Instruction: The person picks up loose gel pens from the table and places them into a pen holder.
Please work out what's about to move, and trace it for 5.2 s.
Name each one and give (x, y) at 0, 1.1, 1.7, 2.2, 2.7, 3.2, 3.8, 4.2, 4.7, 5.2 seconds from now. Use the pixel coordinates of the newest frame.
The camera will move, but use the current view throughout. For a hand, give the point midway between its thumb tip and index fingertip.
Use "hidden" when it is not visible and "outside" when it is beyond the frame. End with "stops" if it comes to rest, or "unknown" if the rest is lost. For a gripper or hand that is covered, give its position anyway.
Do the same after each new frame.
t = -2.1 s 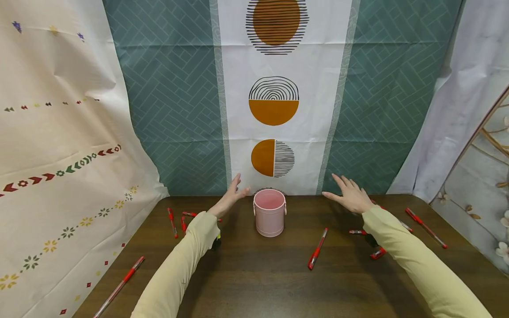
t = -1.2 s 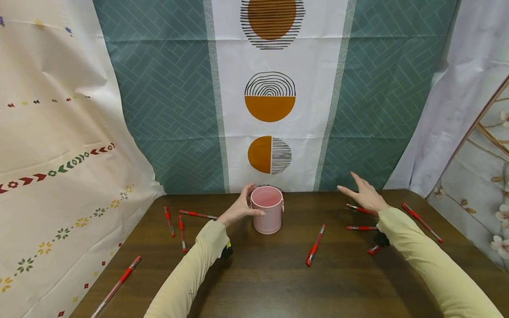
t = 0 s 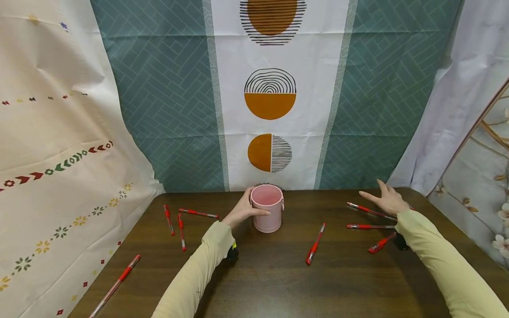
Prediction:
red gel pen: hidden hidden (375, 198) (375, 198) (375, 198) (376, 195) (377, 190) (372, 181) (363, 181) (346, 172)
right hand: (371, 187) (372, 191) (375, 194) (372, 197) (372, 200) unknown

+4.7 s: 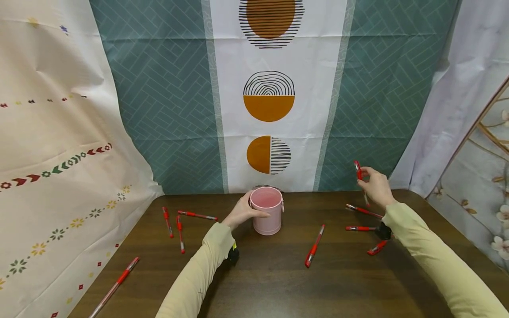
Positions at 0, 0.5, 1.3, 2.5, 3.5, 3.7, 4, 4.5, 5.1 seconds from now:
red gel pen: (362, 183) (345, 174) (323, 170) (292, 170) (274, 182) (273, 184) (271, 189) (268, 191) (264, 194)
right hand: (357, 175) (340, 167) (319, 165) (288, 162) (270, 170) (268, 169) (264, 174) (261, 178) (256, 183)

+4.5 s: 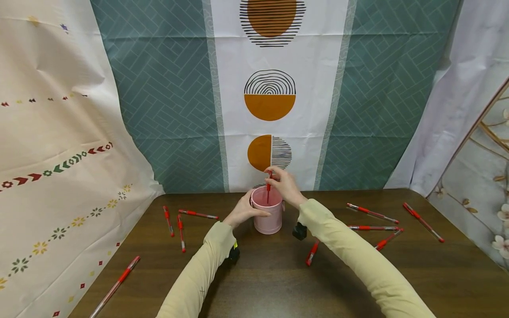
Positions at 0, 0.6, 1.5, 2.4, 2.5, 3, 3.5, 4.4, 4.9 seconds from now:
right hand: (262, 177) (257, 182) (257, 186) (260, 183) (261, 180) (273, 172) (291, 167) unknown

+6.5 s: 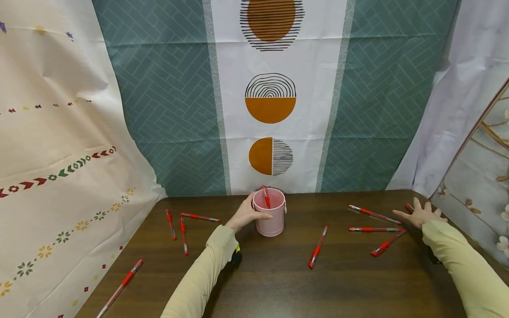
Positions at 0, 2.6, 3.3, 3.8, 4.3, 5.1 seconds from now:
red gel pen: (411, 210) hidden (394, 186) (384, 180) (377, 180) (365, 184)

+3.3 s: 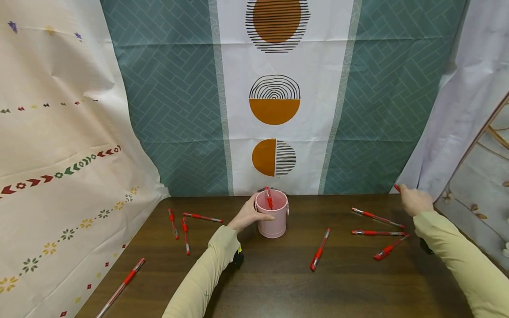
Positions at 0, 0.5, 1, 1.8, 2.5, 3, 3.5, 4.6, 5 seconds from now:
red gel pen: (399, 189) (389, 183) (383, 183) (370, 188) (350, 184) (337, 180) (327, 175) (311, 175) (304, 174)
right hand: (402, 193) (390, 186) (380, 182) (362, 175) (343, 169) (333, 165) (323, 161) (307, 161) (300, 159)

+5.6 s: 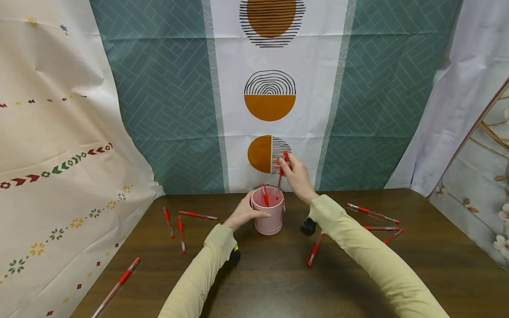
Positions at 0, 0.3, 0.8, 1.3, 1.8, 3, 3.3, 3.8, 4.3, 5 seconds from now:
red gel pen: (281, 176) (278, 180) (274, 188) (272, 191) (270, 193) stops
right hand: (275, 159) (273, 160) (266, 172) (263, 179) (262, 182) (264, 180) (272, 175) (289, 169) (305, 170) (328, 177)

